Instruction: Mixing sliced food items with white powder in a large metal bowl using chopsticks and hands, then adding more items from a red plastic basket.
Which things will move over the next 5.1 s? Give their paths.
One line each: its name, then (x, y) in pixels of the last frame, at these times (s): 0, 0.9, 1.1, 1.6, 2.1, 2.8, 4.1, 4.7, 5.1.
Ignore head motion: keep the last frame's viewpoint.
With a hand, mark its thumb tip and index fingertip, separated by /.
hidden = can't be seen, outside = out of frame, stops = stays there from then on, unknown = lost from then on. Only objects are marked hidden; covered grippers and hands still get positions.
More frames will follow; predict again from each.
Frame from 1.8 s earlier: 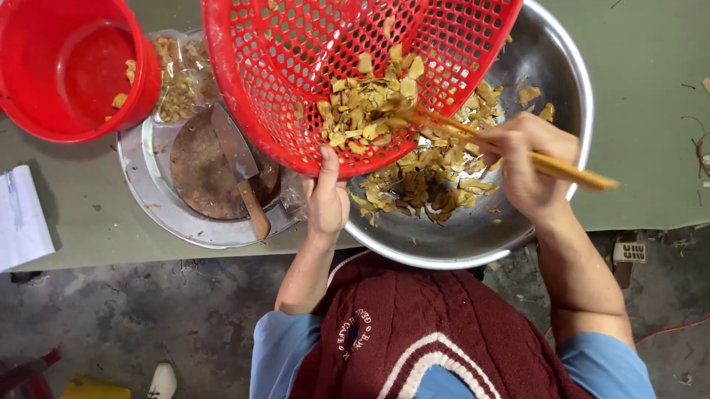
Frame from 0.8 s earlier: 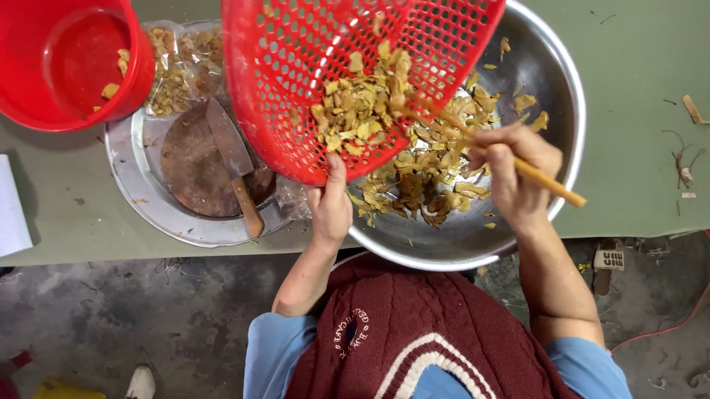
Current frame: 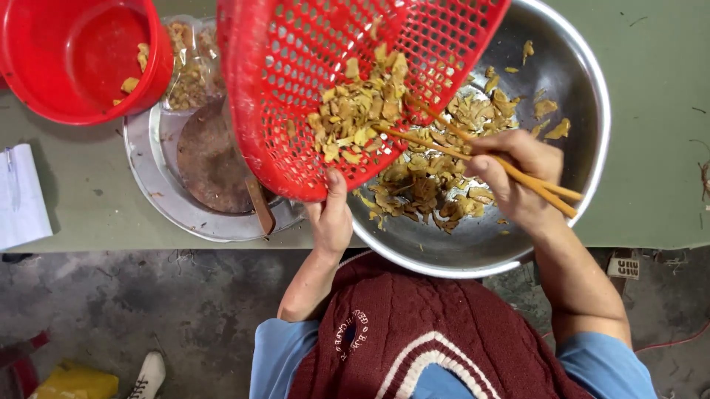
red plastic basket: (349, 69) (277, 75) (339, 76) (427, 78) (429, 77) (419, 79) (417, 84) (313, 85) (359, 86)
long wooden chopstick: (477, 162) (502, 179) (511, 205) (469, 190) (507, 189) (501, 211) (535, 184) (501, 186) (492, 182)
long wooden chopstick: (491, 156) (504, 173) (516, 201) (474, 182) (514, 181) (513, 209) (544, 178) (506, 181) (497, 177)
pile of yellow food slices: (357, 111) (319, 102) (354, 111) (410, 123) (411, 126) (411, 125) (409, 126) (344, 111) (376, 118)
left hand: (339, 179)/(314, 160) (304, 172)/(274, 154) (332, 177)/(310, 154) (365, 185)/(347, 159) (368, 179)/(343, 149) (364, 178)/(372, 188) (367, 181)/(364, 204) (325, 177)/(290, 154) (342, 184)/(339, 202)
right hand: (470, 154)/(471, 144) (496, 168)/(478, 178) (503, 196)/(473, 200) (472, 189)/(450, 183) (514, 175)/(488, 177) (492, 212)/(490, 197) (549, 171)/(524, 160) (482, 183)/(479, 182) (496, 169)/(476, 174)

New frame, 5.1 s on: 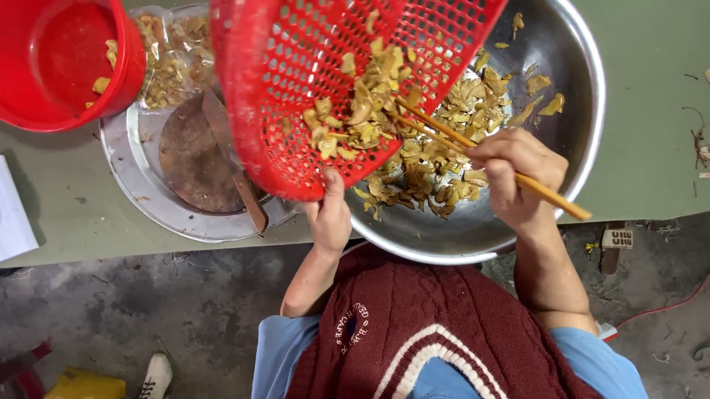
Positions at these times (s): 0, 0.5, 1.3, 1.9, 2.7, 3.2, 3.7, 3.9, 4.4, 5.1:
red plastic basket: (344, 69) (297, 74) (347, 68) (384, 71) (376, 72) (371, 69) (379, 67) (374, 66) (323, 67) (312, 66)
long wooden chopstick: (488, 163) (519, 154) (471, 188) (517, 157) (462, 191) (490, 181) (498, 180) (528, 187) (551, 187) (510, 185)
long wooden chopstick: (494, 157) (529, 149) (475, 180) (528, 151) (466, 186) (494, 176) (503, 173) (526, 177) (559, 182) (501, 168)
pile of yellow food slices: (364, 102) (338, 100) (372, 103) (387, 110) (379, 106) (379, 103) (382, 107) (379, 106) (353, 102) (342, 99)
left hand: (333, 174)/(331, 193) (309, 175)/(271, 155) (330, 179)/(303, 162) (342, 174)/(342, 197) (335, 175)/(329, 192) (336, 174)/(332, 195) (340, 174)/(337, 200) (339, 173)/(335, 200) (319, 172)/(310, 170) (316, 172)/(283, 151)
right hand: (493, 149)/(471, 155) (540, 128)/(500, 136) (451, 182)/(446, 175) (558, 139)/(518, 143) (455, 199)/(440, 191) (485, 189)/(464, 177) (518, 178)/(472, 177) (578, 194)/(514, 181) (589, 182)/(533, 176) (483, 169)/(475, 166)

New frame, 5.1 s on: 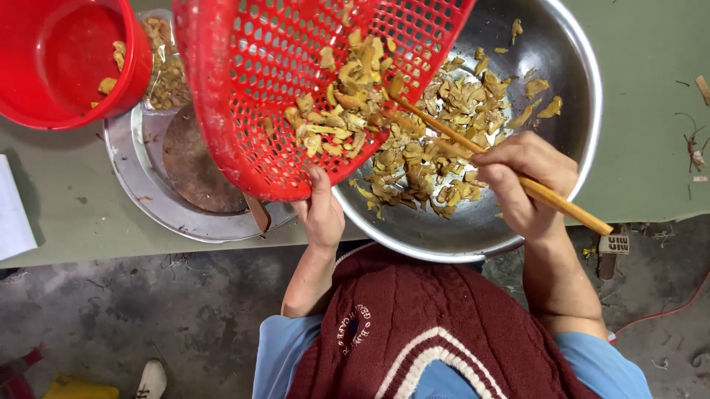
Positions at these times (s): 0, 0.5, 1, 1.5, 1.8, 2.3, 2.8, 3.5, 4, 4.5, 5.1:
red plastic basket: (316, 69) (382, 63) (389, 55) (437, 50) (423, 48) (408, 33) (377, 36) (377, 43) (380, 48) (225, 65) (272, 62)
long wooden chopstick: (510, 181) (481, 166) (502, 153) (476, 167) (507, 156) (471, 169) (503, 153) (462, 159) (537, 169) (510, 137) (484, 141)
long wooden chopstick: (501, 164) (483, 161) (508, 148) (481, 162) (515, 152) (476, 164) (508, 150) (466, 156) (545, 164) (520, 133) (492, 134)
pile of yellow food slices: (346, 100) (386, 106) (399, 112) (422, 112) (418, 114) (416, 109) (406, 100) (398, 101) (395, 103) (310, 83) (335, 86)
left hand: (319, 172)/(286, 152) (347, 176)/(327, 156) (337, 161)/(320, 138) (344, 159)/(328, 133) (340, 166)/(327, 145) (339, 149)/(327, 125) (330, 153)/(315, 128) (340, 165)/(326, 144) (338, 165)/(330, 142) (278, 172)/(246, 163) (297, 169)/(269, 159)
right hand: (484, 165)/(476, 163) (480, 150)/(451, 164) (479, 145)/(468, 151) (467, 169)/(456, 166) (494, 154)/(487, 143) (458, 166)/(454, 165) (493, 142)/(478, 138) (448, 164)/(443, 155) (566, 168)/(520, 153) (541, 115)/(492, 130) (485, 134)/(466, 130)

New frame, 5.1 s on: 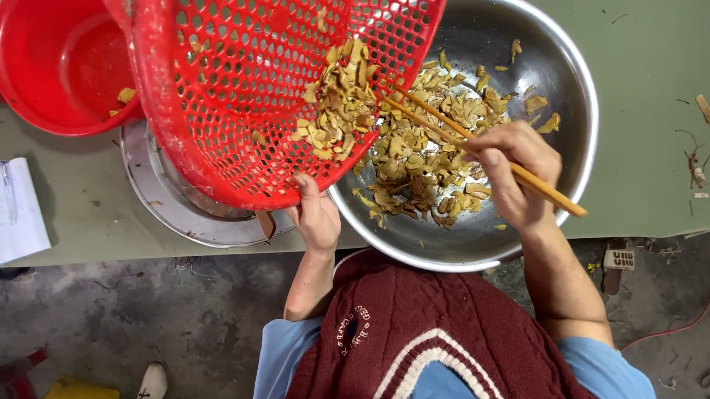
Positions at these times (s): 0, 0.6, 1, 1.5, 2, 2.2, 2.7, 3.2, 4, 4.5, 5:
red plastic basket: (283, 78) (326, 73) (346, 68) (377, 67) (391, 71) (371, 71) (254, 77) (298, 71) (233, 33) (257, 50) (260, 52)
long wooden chopstick: (483, 156) (466, 175) (494, 166) (503, 186) (527, 172) (526, 161) (482, 155) (522, 175) (556, 149) (519, 183) (486, 214)
long wooden chopstick: (489, 150) (473, 170) (497, 156) (515, 173) (541, 166) (540, 154) (489, 151) (529, 170) (560, 146) (524, 180) (491, 211)
pile of yellow food slices: (342, 102) (363, 109) (390, 114) (395, 115) (398, 121) (386, 119) (329, 100) (360, 105) (430, 141) (433, 133) (436, 131)
left hand: (303, 179)/(277, 169) (326, 177)/(296, 163) (310, 167)/(301, 144) (327, 171)/(328, 163) (334, 175)/(311, 147) (329, 175)/(319, 155) (283, 175)/(249, 166) (291, 164)/(272, 137) (233, 97)/(243, 88) (244, 103)/(261, 114) (292, 172)/(249, 151)
right hand: (483, 150)/(465, 146) (457, 175)/(453, 174) (485, 159)/(473, 156) (492, 179)/(491, 167) (562, 154)/(520, 157) (563, 142)/(516, 148) (474, 134)/(462, 155) (512, 155)/(488, 156) (541, 141)/(547, 142) (457, 205)/(456, 204) (467, 211)/(474, 208)

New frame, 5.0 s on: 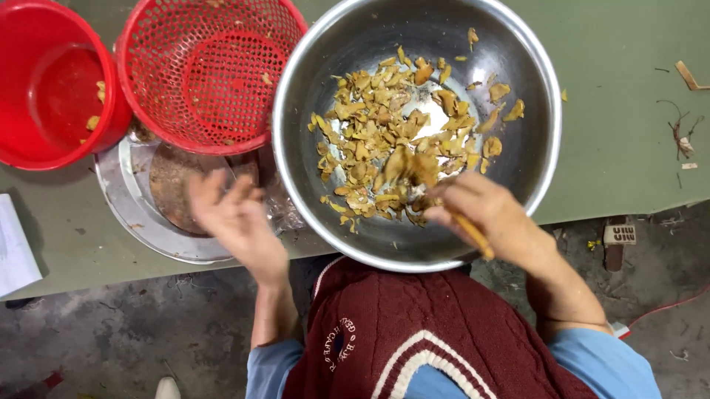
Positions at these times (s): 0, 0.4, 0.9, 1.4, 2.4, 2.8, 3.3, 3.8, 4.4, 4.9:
long wooden chopstick: (453, 216) (442, 240) (338, 218) (333, 147) (343, 153) (320, 240) (287, 175) (336, 216) (373, 216) (379, 174)
long wooden chopstick: (457, 213) (451, 244) (529, 223) (502, 238) (471, 232) (428, 103) (444, 221) (478, 135) (552, 154) (509, 233)
pile of yellow food slices: (390, 139) (400, 141) (400, 141) (405, 146) (407, 151) (390, 157) (389, 153) (400, 148) (424, 137) (432, 141)
left hand: (247, 194)/(202, 178) (434, 237)/(450, 231) (357, 213)/(361, 212) (332, 150)/(335, 149) (351, 156)/(357, 156) (315, 247)/(327, 238) (289, 182)/(287, 174) (342, 219)/(349, 212) (368, 224)/(384, 224) (372, 174)/(396, 167)
right hand: (433, 215)/(441, 211) (426, 239)/(424, 220) (494, 207)/(492, 197) (456, 233)/(456, 229) (453, 238)/(444, 243) (423, 116)/(423, 106) (422, 226)/(419, 228) (458, 132)/(459, 136) (531, 153)/(528, 153) (491, 238)/(488, 244)

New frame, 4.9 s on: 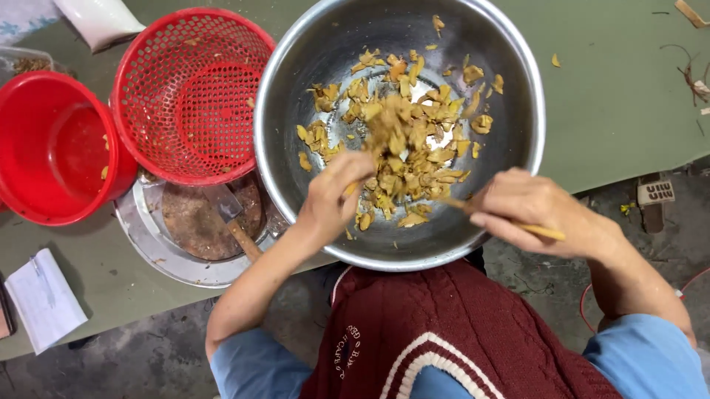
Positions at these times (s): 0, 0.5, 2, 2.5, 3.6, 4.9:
long wooden chopstick: (361, 177) (353, 251) (379, 111) (352, 172) (355, 225) (341, 108)
long wooden chopstick: (499, 217) (503, 106) (525, 104) (522, 183) (503, 194) (478, 115)
pile of yellow food slices: (399, 139) (394, 137) (399, 137) (398, 136) (391, 155) (393, 139)
left hand: (355, 177)/(375, 168) (349, 240)/(375, 237) (381, 108)/(401, 107) (355, 173)/(366, 173) (355, 230)/(365, 230) (349, 113)/(359, 109)
right hand: (480, 225)/(481, 231) (495, 116)/(495, 111) (513, 102)/(519, 103) (499, 189)/(504, 193) (492, 206)/(497, 211) (454, 116)/(457, 114)

